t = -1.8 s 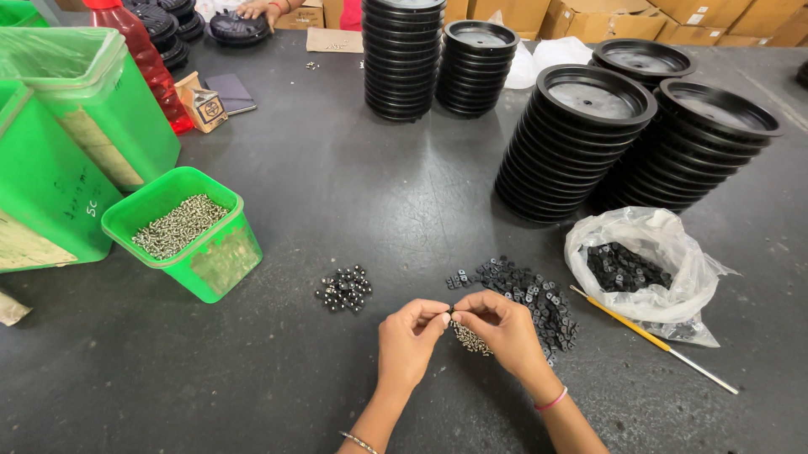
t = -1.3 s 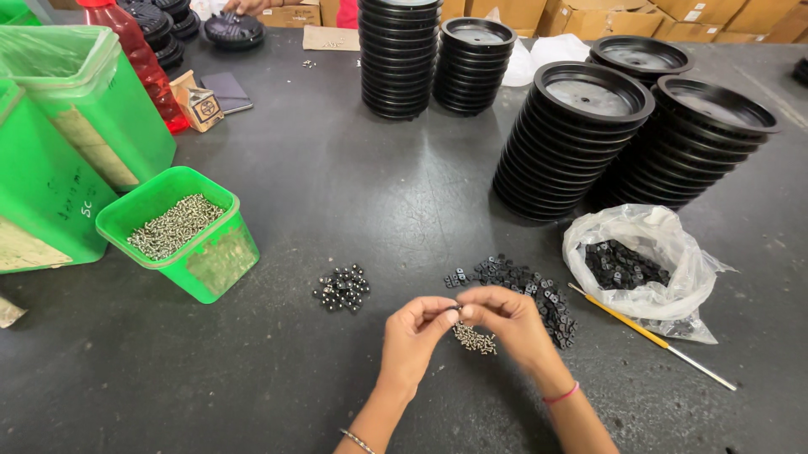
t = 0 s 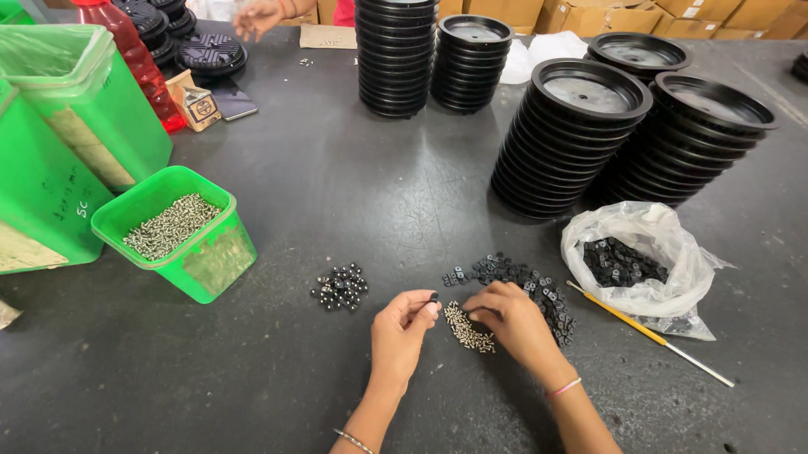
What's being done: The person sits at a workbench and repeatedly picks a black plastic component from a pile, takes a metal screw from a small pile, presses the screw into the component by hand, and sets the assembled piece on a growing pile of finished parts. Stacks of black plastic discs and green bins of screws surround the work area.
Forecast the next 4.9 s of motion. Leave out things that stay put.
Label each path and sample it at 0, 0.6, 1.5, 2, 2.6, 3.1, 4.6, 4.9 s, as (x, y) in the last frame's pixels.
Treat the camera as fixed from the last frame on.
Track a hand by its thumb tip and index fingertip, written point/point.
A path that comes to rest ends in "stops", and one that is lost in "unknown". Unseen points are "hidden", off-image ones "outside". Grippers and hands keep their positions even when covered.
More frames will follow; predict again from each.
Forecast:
left hand: (433, 306)/(435, 296) (441, 310)/(440, 301) (440, 310)/(439, 302) (438, 308)/(436, 300) (440, 311)/(438, 303) (440, 312)/(438, 303) (441, 315)/(440, 309) (445, 318)/(445, 313)
right hand: (475, 317)/(468, 306) (473, 309)/(471, 300) (466, 312)/(466, 307) (477, 304)/(475, 295) (465, 309)/(463, 303) (460, 313)/(460, 306) (451, 310)/(456, 304) (456, 311)/(451, 302)

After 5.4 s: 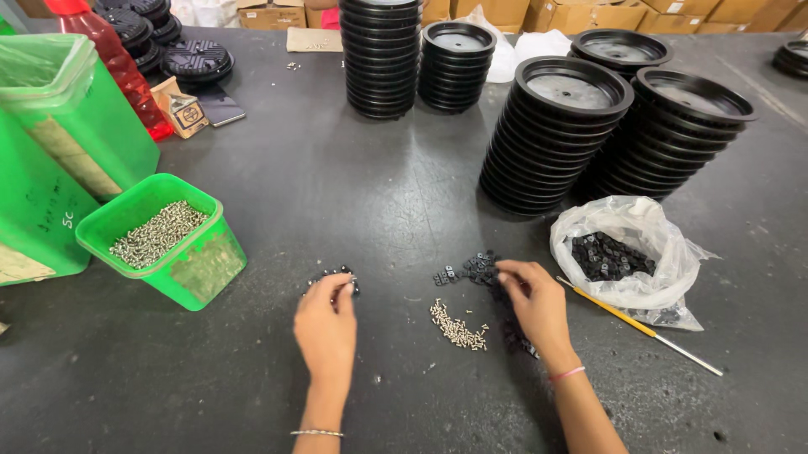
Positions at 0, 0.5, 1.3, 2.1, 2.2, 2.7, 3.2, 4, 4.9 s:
small black plastic component: hidden hidden (425, 301) (428, 302) (429, 302) (436, 304) (439, 304) (407, 290) (401, 293)
left hand: (349, 286)/(346, 278) (370, 294)/(369, 285) (420, 305)/(417, 302) (425, 308)/(425, 304) (427, 310)/(427, 306) (432, 311)/(432, 308) (434, 311)/(435, 304) (407, 295)/(412, 287) (401, 293)/(408, 295)
right hand: (502, 277)/(501, 263) (461, 286)/(456, 275) (450, 311)/(447, 303) (439, 308)/(437, 301) (440, 308)/(438, 301) (446, 309)/(439, 298) (447, 308)/(439, 300) (443, 300)/(440, 292) (451, 302)/(450, 295)

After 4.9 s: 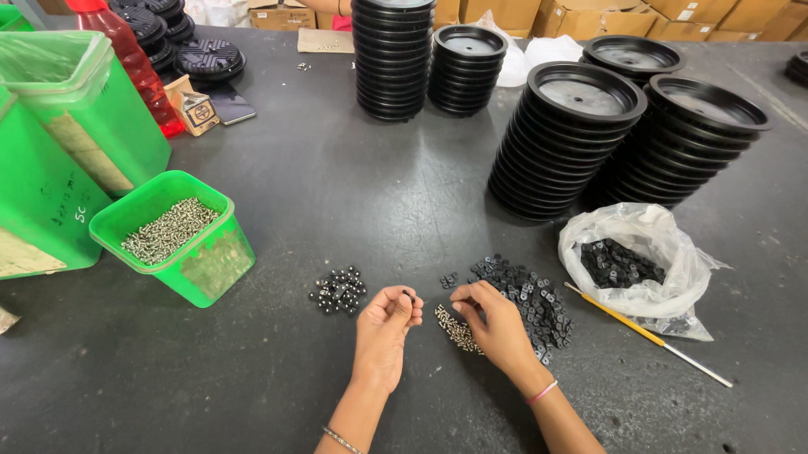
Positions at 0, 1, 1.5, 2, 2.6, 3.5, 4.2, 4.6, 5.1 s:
small black plastic component: (408, 295) (442, 304) (447, 306) (363, 281) hidden hidden hidden hidden hidden
small black plastic component: hidden hidden hidden hidden hidden (420, 297) (430, 302) (436, 304) (441, 307)
left hand: (408, 295)/(414, 297) (438, 313)/(435, 306) (443, 314)/(442, 310) (363, 287)/(359, 281) (381, 297)/(379, 285) (417, 303)/(419, 295) (426, 308)/(424, 298) (431, 310)/(429, 302) (436, 314)/(434, 308)
right hand: (457, 305)/(457, 298) (454, 309)/(450, 302) (456, 314)/(452, 298) (487, 289)/(484, 272) (476, 301)/(465, 286) (447, 311)/(437, 300) (454, 307)/(447, 303) (449, 310)/(447, 305) (448, 313)/(447, 307)

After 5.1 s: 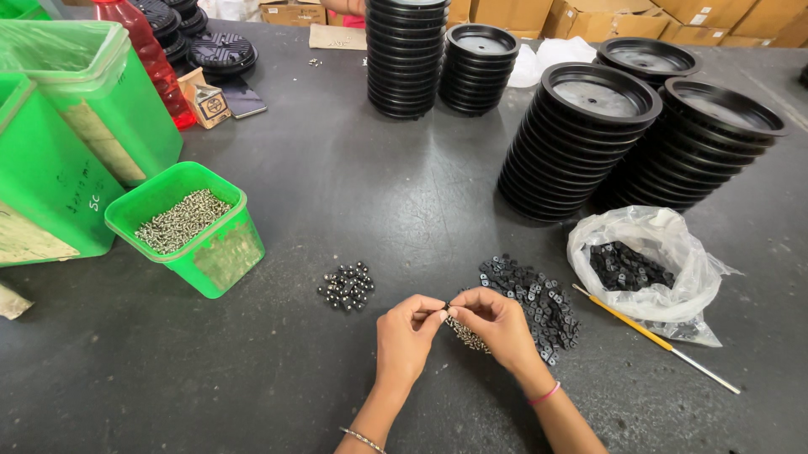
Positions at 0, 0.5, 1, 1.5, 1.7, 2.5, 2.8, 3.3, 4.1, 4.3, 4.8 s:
small black plastic component: (447, 305) (455, 302) (424, 289) (437, 297) (442, 300) (452, 308) (431, 294) hidden hidden hidden hidden
left hand: (442, 312)/(441, 306) (449, 310)/(450, 300) (424, 293)/(429, 287) (433, 304)/(435, 296) (438, 306)/(439, 300) (448, 315)/(448, 310) (423, 299)/(422, 292) (375, 288)/(371, 280) (433, 306)/(428, 301) (429, 302)/(425, 299) (427, 304)/(425, 295)
right hand: (454, 311)/(453, 305) (467, 305)/(459, 296) (457, 317)/(454, 307) (465, 306)/(463, 297) (464, 300)/(458, 292) (460, 314)/(457, 301) (469, 308)/(468, 283) (478, 305)/(466, 294) (465, 306)/(450, 293) (451, 313)/(443, 301) (452, 305)/(453, 297)

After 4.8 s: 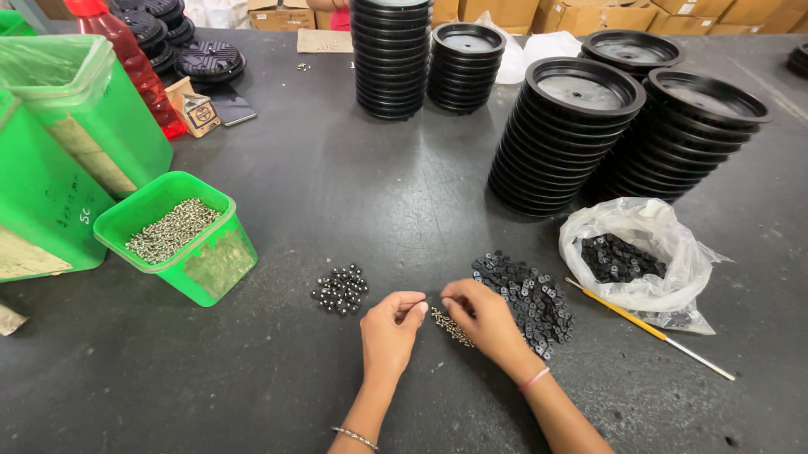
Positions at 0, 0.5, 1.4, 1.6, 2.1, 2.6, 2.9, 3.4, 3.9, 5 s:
small black plastic component: (427, 299) (434, 302) (444, 303) (431, 296) (420, 294) (422, 295) (435, 301) (440, 307) (446, 312) hidden
left hand: (422, 304)/(420, 295) (428, 306)/(426, 299) (439, 310)/(440, 301) (429, 301)/(428, 294) (423, 301)/(426, 287) (424, 304)/(426, 287) (432, 308)/(429, 301) (439, 313)/(436, 311) (444, 316)/(443, 315) (437, 312)/(430, 300)
right hand: (448, 304)/(449, 295) (447, 310)/(444, 302) (453, 306)/(446, 299) (465, 318)/(460, 307) (459, 318)/(456, 312) (456, 318)/(453, 311) (452, 310)/(452, 302) (448, 312)/(450, 304) (453, 312)/(450, 307) (454, 305)/(448, 299)

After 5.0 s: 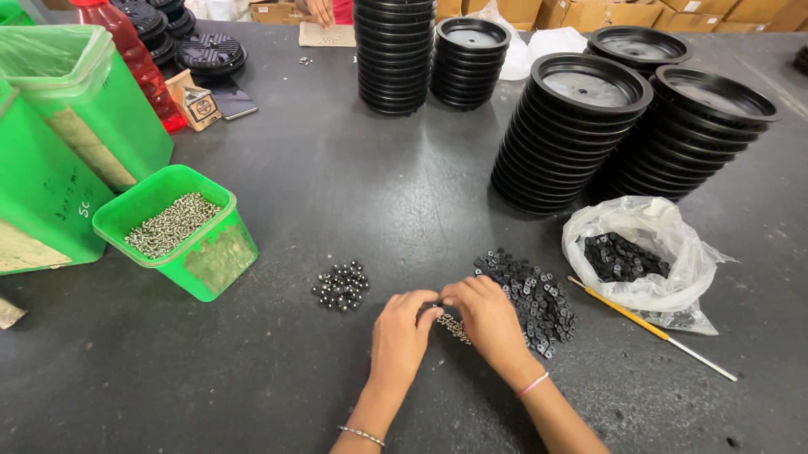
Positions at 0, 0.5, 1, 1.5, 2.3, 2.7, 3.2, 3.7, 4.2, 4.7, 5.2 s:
small black plastic component: (439, 303) (420, 292) (420, 293) (433, 297) (440, 300) (444, 302) (450, 303) (419, 285) (411, 285) (416, 285) (435, 296)
left hand: (438, 310)/(431, 298) (415, 294)/(416, 287) (417, 295)/(415, 286) (427, 298)/(428, 291) (433, 303)/(434, 298) (436, 305)/(437, 299) (445, 308)/(446, 303) (417, 290)/(418, 286) (415, 293)/(416, 279) (419, 294)/(420, 285) (432, 303)/(430, 296)
right hand: (455, 303)/(449, 297) (440, 310)/(431, 302) (453, 298)/(449, 288) (447, 306)/(446, 298) (448, 307)/(445, 295) (451, 308)/(448, 298) (455, 307)/(457, 304) (456, 311)/(455, 301) (432, 324)/(434, 307) (438, 325)/(437, 315) (459, 296)/(452, 287)

